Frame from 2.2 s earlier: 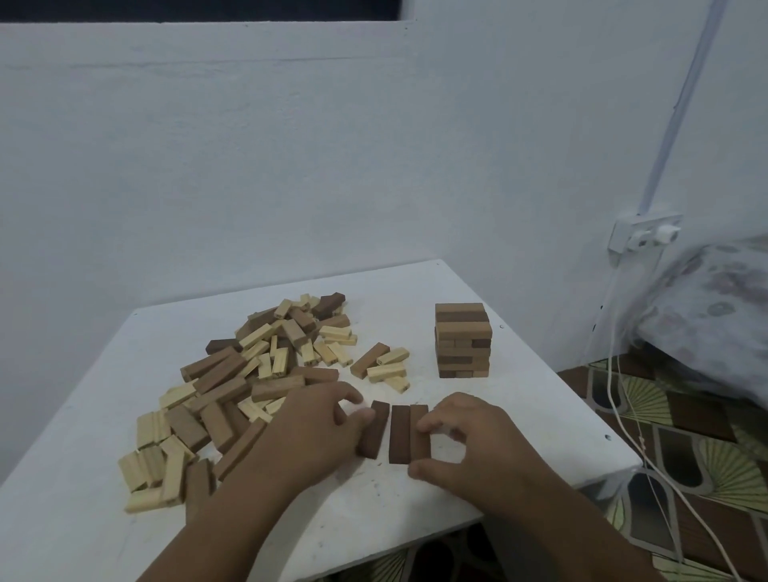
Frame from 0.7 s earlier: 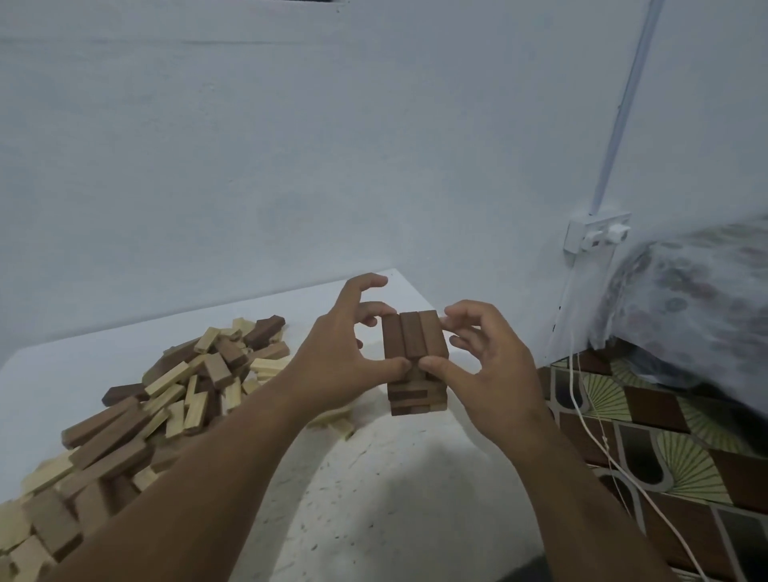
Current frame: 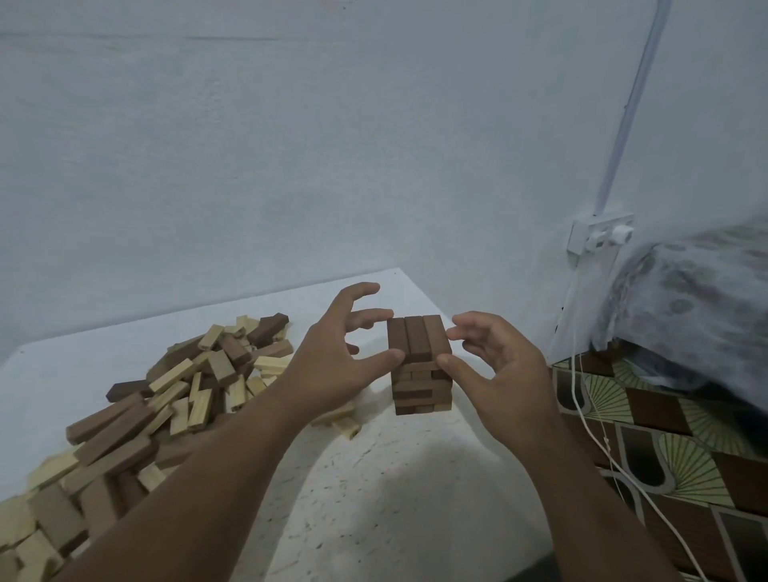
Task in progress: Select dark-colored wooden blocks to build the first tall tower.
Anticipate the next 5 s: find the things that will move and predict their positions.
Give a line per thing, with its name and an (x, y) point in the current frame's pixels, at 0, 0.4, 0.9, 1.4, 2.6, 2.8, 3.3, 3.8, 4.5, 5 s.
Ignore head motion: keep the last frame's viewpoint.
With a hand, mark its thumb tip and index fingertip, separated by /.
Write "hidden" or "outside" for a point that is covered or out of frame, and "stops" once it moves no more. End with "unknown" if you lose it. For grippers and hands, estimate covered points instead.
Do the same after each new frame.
dark brown wooden block: (266, 329) (266, 329) (266, 329) hidden (296, 518) (309, 517) (320, 517) (312, 539) (343, 522) (413, 341)
brown wooden block: (312, 398) (312, 398) (312, 398) (312, 398) (312, 398) (312, 398) (347, 493) (334, 505) (350, 483) (410, 323)
brown wooden block: (275, 349) (275, 349) (275, 349) (274, 348) (384, 479) (374, 478) (358, 485) (340, 492) (341, 471) (405, 311)
left hand: (399, 350)/(380, 286) (337, 337)/(331, 287) (213, 364)/(225, 335) (275, 305)/(253, 325) (289, 519)/(298, 487) (291, 524)/(311, 478) (309, 536)/(308, 523) (324, 550)/(313, 514) (317, 540)/(294, 486) (387, 355)/(349, 304)
right hand: (440, 358)/(453, 323) (414, 354)/(415, 330) (285, 424)/(297, 372) (294, 345)/(273, 338) (375, 487)/(374, 452) (366, 468)/(380, 467) (353, 529)/(357, 513) outside/(337, 529) (376, 542)/(381, 467) (439, 349)/(449, 319)

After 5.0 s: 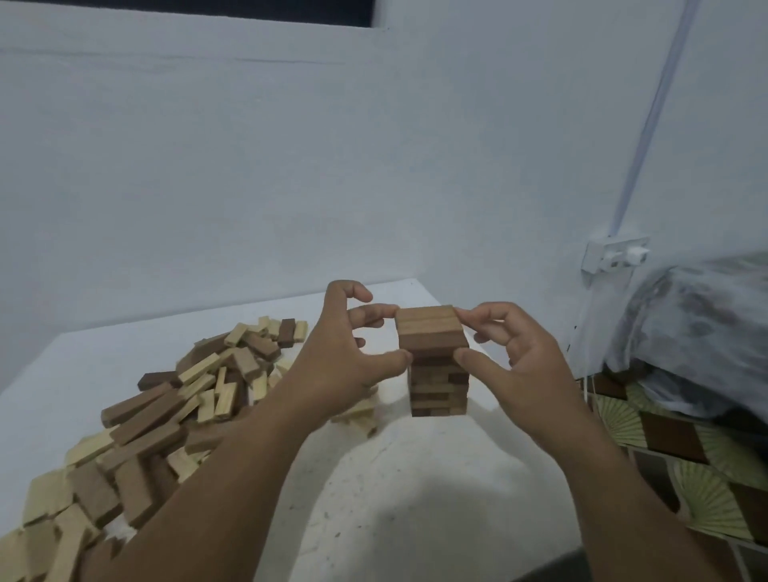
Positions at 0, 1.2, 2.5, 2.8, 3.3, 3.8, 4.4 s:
brown wooden block: hidden hidden (193, 337) (253, 473) (311, 518) (317, 520) (311, 527)
brown wooden block: (267, 418) (267, 418) (267, 418) (267, 418) (267, 418) (346, 495) (341, 503)
dark brown wooden block: hidden hidden hidden (290, 466) (383, 482) (360, 503) (348, 494)
left hand: (408, 355)/(374, 304) (307, 353)/(299, 292) (187, 330)/(181, 316) (262, 433)/(249, 431) (314, 499)/(299, 533) (286, 518)/(326, 484) (295, 539)/(319, 518)
right hand: (457, 351)/(468, 323) (346, 340)/(346, 299) (265, 419)/(264, 417) (296, 479)/(311, 482) (375, 498)/(379, 441) (330, 528)/(334, 478) (332, 543)/(331, 509)

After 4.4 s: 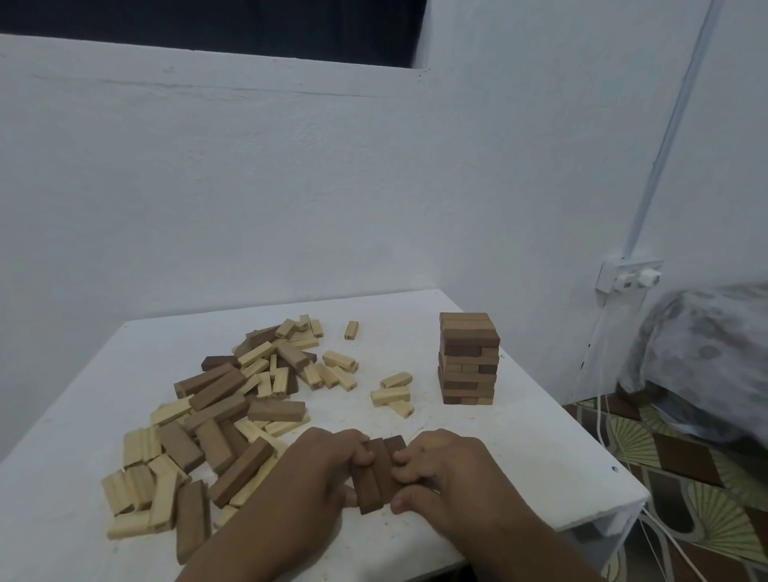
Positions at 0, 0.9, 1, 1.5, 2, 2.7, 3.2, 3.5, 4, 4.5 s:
brown wooden block: (365, 482) (385, 411) (403, 372) (454, 312) (450, 319) stops
brown wooden block: (384, 470) (410, 410) (428, 368) (475, 309) (469, 318) stops
dark brown wooden block: (398, 454) (430, 408) (450, 368) (491, 309) (485, 319) stops
brown wooden block: (240, 470) hidden hidden hidden hidden hidden hidden (226, 480) hidden hidden
left hand: (353, 489)/(373, 473) (404, 435)/(405, 394) (422, 398)/(422, 350) (474, 331)/(468, 284) (463, 334)/(461, 279) (462, 327)/(449, 256) (254, 434)/(275, 412) (182, 494)/(192, 456) (188, 518)/(195, 472) (178, 518)/(185, 501)
right hand: (384, 494)/(381, 469) (414, 435)/(409, 393) (435, 401)/(443, 354) (510, 329)/(506, 310) (497, 333)/(500, 315) (504, 328)/(505, 313) (318, 422)/(307, 408) (248, 464)/(220, 422) (281, 416)/(256, 409) (199, 464)/(241, 453)

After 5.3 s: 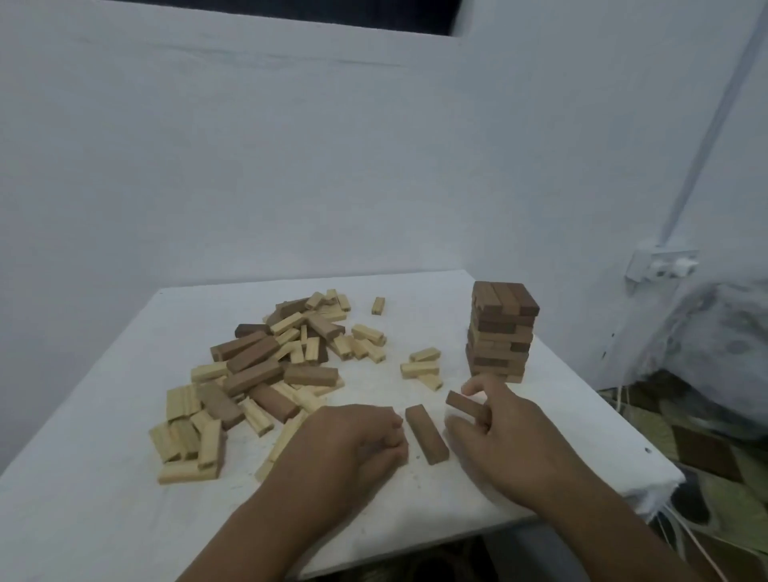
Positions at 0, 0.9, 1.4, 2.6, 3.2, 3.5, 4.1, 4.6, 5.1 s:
brown wooden block: hidden (406, 445) (400, 447) (418, 464) (511, 303) (519, 290) (510, 292) stops
brown wooden block: (426, 433) (424, 430) (418, 433) (418, 444) (504, 287) (514, 278) (506, 282) stops
brown wooden block: (468, 407) (436, 420) (429, 420) (419, 426) (495, 275) (508, 269) (501, 274) stops
left hand: (410, 449)/(397, 455) (391, 452)/(410, 445) (388, 456)/(400, 440) (398, 479)/(404, 433) (474, 320)/(454, 262) (493, 298)/(478, 245) (489, 299)/(467, 235) (386, 326)/(393, 301) (458, 270)/(459, 270)
right hand: (444, 407)/(452, 395) (435, 454)/(427, 422) (423, 455)/(421, 428) (439, 479)/(445, 419) (530, 315)/(548, 282) (539, 294)/(553, 263) (533, 298)/(553, 265) (430, 327)/(431, 307) (577, 283)/(569, 266)

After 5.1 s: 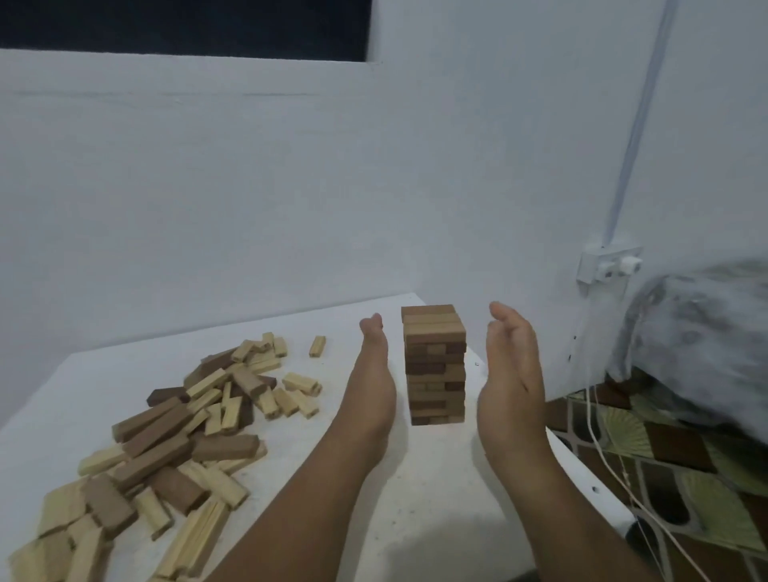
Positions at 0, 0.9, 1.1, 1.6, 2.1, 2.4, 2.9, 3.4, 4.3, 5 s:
brown wooden block: (224, 446) (224, 446) (224, 446) (224, 446) (233, 443) (239, 442) (111, 439) (137, 472) (330, 537) (310, 534)
dark brown wooden block: hidden hidden hidden hidden hidden hidden hidden hidden (353, 521) (334, 534)
light brown wooden block: (247, 380) (247, 380) (247, 380) (247, 380) (247, 380) (247, 380) (241, 377) (263, 374) (373, 507) (357, 537)
left hand: (370, 314)/(381, 308) (387, 317)/(409, 309) (384, 311)/(404, 301) (396, 303)/(441, 311) (287, 369)/(303, 361) (228, 452)/(243, 429) (71, 435)/(103, 451) (112, 449)/(133, 419) (315, 534)/(332, 498) (333, 575)/(326, 459)
right hand: (493, 319)/(487, 299) (494, 324)/(456, 314) (499, 324)/(462, 307) (494, 318)/(450, 301) (329, 374)/(330, 336) (256, 402)/(248, 374) (242, 393)/(247, 375) (273, 390)/(252, 370) (353, 550)/(361, 493) (349, 575)/(338, 515)

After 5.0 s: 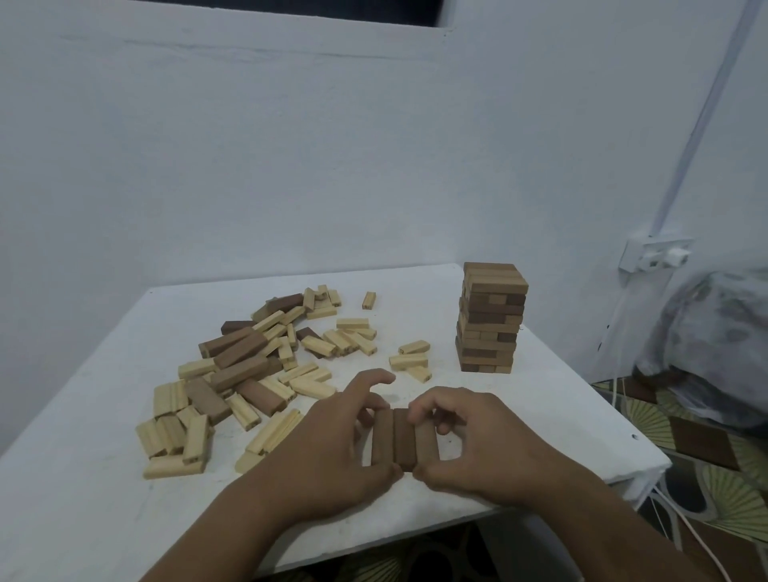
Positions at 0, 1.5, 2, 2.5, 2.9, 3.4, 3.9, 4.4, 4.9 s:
brown wooden block: (383, 437) (477, 267) (477, 265) (477, 264) (474, 265) stops
dark brown wooden block: (404, 438) (498, 268) (497, 265) (498, 264) (495, 265) stops
light brown wooden block: (426, 440) (517, 266) (515, 264) (517, 263) (514, 264) stops
brown wooden block: (208, 400) hidden hidden hidden hidden (200, 397) (232, 396) (262, 395) (292, 395)
reddish brown wooden block: (260, 397) (260, 397) (260, 397) (260, 397) (260, 397) (260, 397) (306, 390) (355, 382) (408, 373)
left hand: (404, 468)/(401, 376) (496, 279)/(490, 244) (495, 277)/(486, 240) (499, 275)/(484, 227) (444, 276)/(442, 240) (226, 390)/(239, 367) (220, 385)/(224, 376) (178, 391)/(193, 376) (307, 387)/(316, 374)
right hand: (418, 469)/(408, 424) (522, 280)/(526, 265) (521, 281)/(525, 265) (523, 280)/(529, 261) (490, 269)/(486, 258) (293, 394)/(285, 379) (266, 401)/(279, 394) (247, 386)/(208, 386) (375, 373)/(382, 359)

